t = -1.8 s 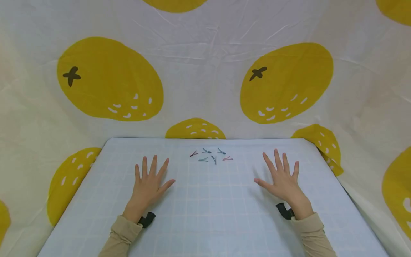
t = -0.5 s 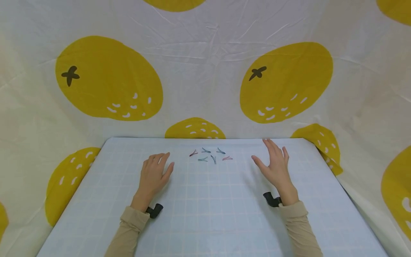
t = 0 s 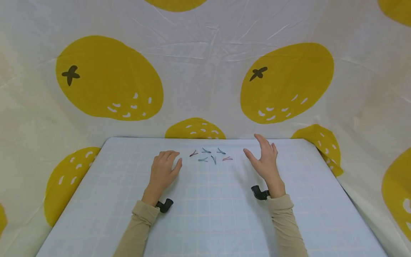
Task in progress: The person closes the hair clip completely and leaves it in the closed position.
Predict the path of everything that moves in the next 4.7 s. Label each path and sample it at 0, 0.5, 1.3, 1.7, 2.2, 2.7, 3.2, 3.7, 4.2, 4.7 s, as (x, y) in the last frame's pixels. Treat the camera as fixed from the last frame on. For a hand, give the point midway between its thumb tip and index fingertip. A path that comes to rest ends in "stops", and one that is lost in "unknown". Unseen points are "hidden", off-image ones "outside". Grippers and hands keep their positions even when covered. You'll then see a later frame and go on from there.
mint green hair clip: (204, 160) (204, 160) (204, 160) (204, 160) (204, 160) (203, 160) (203, 160) (202, 161) (202, 164) (203, 168)
left hand: (178, 158) (188, 156) (198, 157) (199, 158) (199, 161) (199, 160) (200, 162) (198, 162) (199, 163) (201, 166)
right hand: (250, 143) (241, 140) (221, 144) (212, 152) (208, 157) (205, 160) (206, 161) (205, 162) (204, 165) (204, 171)

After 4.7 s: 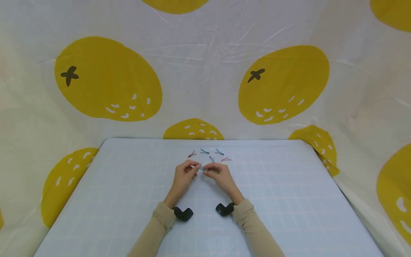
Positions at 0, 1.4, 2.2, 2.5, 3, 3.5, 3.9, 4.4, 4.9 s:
mint green hair clip: (202, 168) (203, 173) (203, 175) (202, 174) (203, 175) (202, 178) stops
left hand: (200, 166) (201, 179) (199, 177) (199, 176) (200, 178) (198, 181) stops
right hand: (203, 171) (202, 178) (207, 175) (207, 176) (207, 177) (205, 179) stops

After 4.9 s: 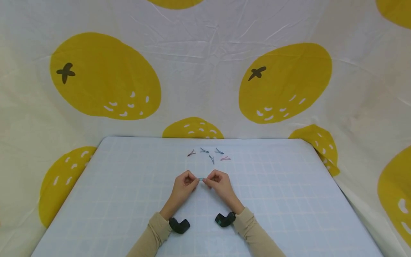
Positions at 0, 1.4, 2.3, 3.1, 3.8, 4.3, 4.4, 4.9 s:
mint green hair clip: (201, 179) (200, 174) (196, 169) stops
left hand: (197, 182) (195, 175) (191, 170) stops
right hand: (204, 182) (203, 175) (200, 170) stops

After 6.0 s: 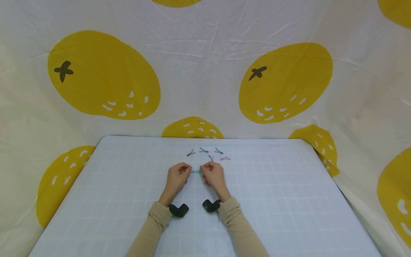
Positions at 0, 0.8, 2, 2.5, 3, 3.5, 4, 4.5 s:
left hand: (190, 169) (200, 161) (208, 159) (208, 160) (209, 161) (211, 157) stops
right hand: (200, 169) (211, 159) (214, 164) (215, 165) (218, 163) (219, 159) (219, 157) (221, 156)

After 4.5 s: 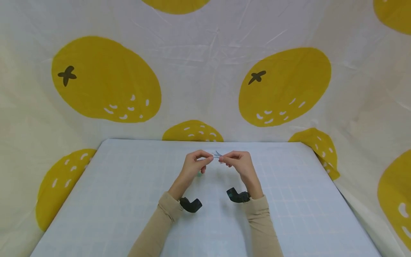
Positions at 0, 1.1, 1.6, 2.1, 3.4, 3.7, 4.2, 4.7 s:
light blue hair clip: (216, 157) (210, 182) (206, 189) (206, 191) stops
left hand: (212, 157) (205, 182) (200, 189) (202, 194) stops
right hand: (221, 158) (213, 184) (210, 191) (209, 193) stops

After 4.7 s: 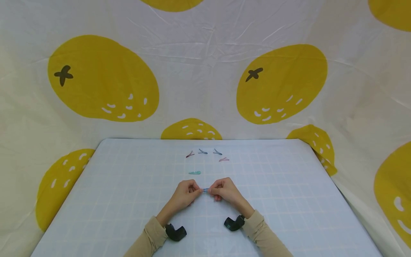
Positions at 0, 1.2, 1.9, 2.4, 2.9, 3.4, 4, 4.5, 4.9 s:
light blue hair clip: (205, 190) (206, 190) (206, 187) (206, 185) (204, 184) (201, 181) (197, 173) (195, 176) (194, 180)
left hand: (200, 194) (200, 193) (201, 190) (201, 188) (199, 186) (197, 185) (192, 176) (190, 177) (189, 182)
right hand: (208, 194) (208, 193) (208, 189) (208, 187) (206, 183) (205, 179) (200, 173) (197, 176) (197, 181)

